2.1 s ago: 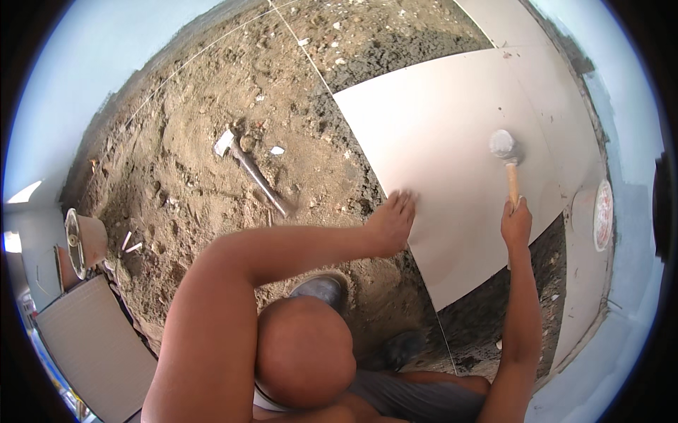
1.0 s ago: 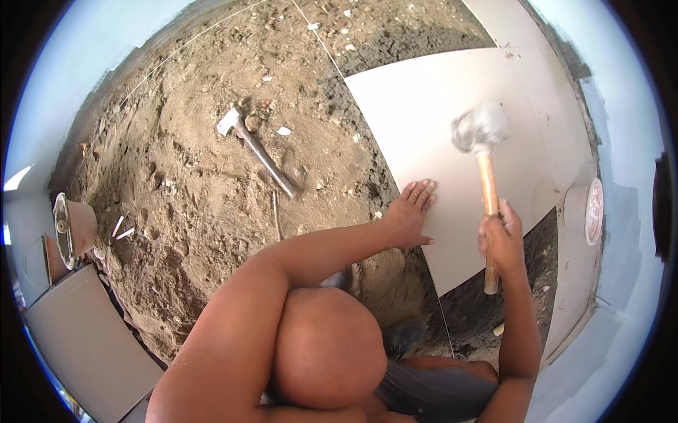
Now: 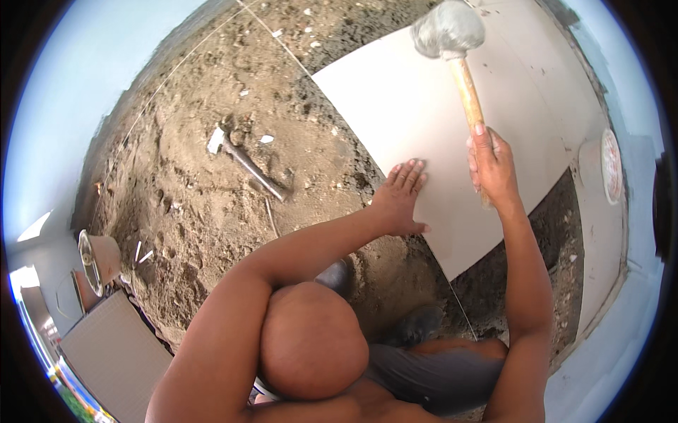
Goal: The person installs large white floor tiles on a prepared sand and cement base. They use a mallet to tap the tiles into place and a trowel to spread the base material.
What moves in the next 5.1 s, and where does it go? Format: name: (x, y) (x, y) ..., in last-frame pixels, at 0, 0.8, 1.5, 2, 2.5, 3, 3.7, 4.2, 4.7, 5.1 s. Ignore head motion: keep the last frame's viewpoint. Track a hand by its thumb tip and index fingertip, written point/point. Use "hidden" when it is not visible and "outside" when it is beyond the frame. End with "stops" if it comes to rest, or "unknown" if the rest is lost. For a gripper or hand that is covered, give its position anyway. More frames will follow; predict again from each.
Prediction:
rubber mallet with wooden handle: (460, 70) (503, 186) (470, 69) (481, 87) (501, 150) (503, 156) stops
trowel with wooden handle: (544, 280) (544, 280) (544, 280) (544, 280) (544, 280) (544, 280) (570, 207) (563, 216) (481, 306) (526, 315)
left hand: (427, 224)/(423, 172) (413, 198)/(421, 159) (415, 179)/(410, 110) (409, 175)/(408, 105) (412, 186)/(417, 125) (408, 192)/(424, 125) (414, 198)/(446, 138) (419, 199)/(453, 138) stops
right hand: (475, 127)/(470, 155) (501, 228)/(493, 242) (474, 128)/(471, 140) (477, 139)/(470, 155) (480, 187)/(480, 198) (544, 273)/(546, 280) (571, 214)/(565, 217) (565, 220)/(559, 228) (487, 314)/(479, 326) (528, 340)/(529, 333)

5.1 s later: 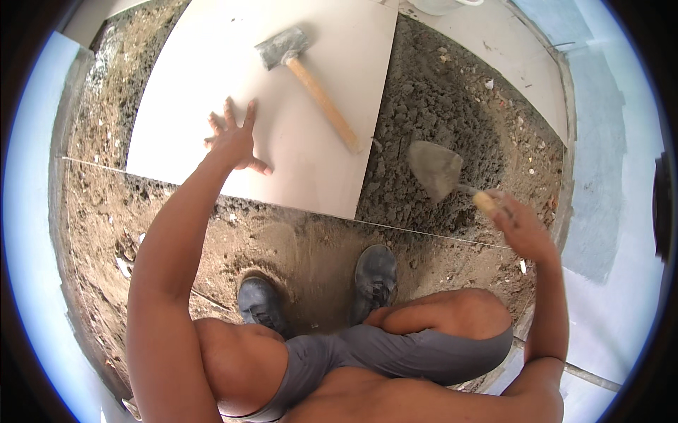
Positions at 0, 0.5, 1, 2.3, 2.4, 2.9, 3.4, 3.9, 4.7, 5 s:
trowel with wooden handle: (464, 188) (461, 152) (469, 152) (469, 152) (469, 152) (469, 152) hidden hidden hidden hidden
left hand: (265, 177)/(251, 102) (266, 180)/(252, 105) (250, 240)/(233, 193) outside/(212, 390) outside/(177, 385) unknown
right hand: (489, 212)/(486, 201) (481, 159)/(483, 158) (493, 222)/(492, 189) (531, 315)/(523, 328) (538, 325)/(529, 337) (128, 112)/(150, 166) unknown

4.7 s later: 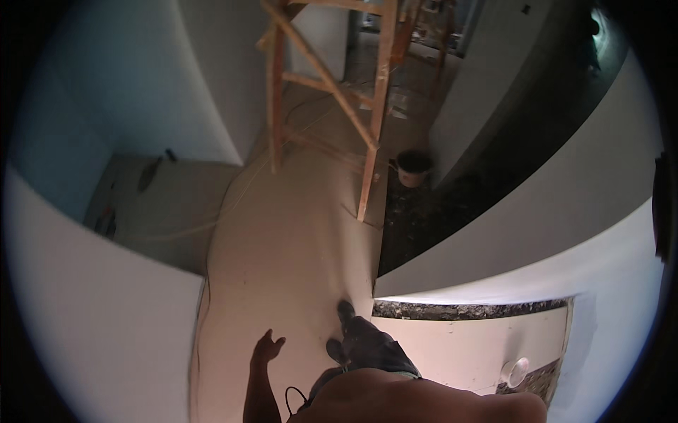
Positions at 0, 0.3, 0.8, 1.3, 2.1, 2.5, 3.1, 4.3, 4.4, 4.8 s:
black smartphone: (171, 155) (171, 155) (171, 155) (171, 155) (171, 155) (171, 155) (171, 155) (154, 185) (147, 196) (141, 196)
left hand: (286, 339)/(269, 330) (290, 290)/(277, 283) (236, 252)/(230, 249) (205, 191)/(201, 196) (181, 174)/(185, 191) (170, 169)/(174, 188) (169, 176)/(172, 192) (150, 198)/(149, 211) (146, 200)/(147, 213) (136, 195)/(142, 200)
right hand: (404, 360)/(403, 362) (369, 323)/(369, 327) (309, 236)/(313, 249) (303, 199)/(300, 207) (220, 134)/(225, 133) (190, 119)/(190, 118) (181, 133)/(182, 133) (154, 180)/(150, 178) (147, 186)/(143, 188) (135, 180)/(132, 187)

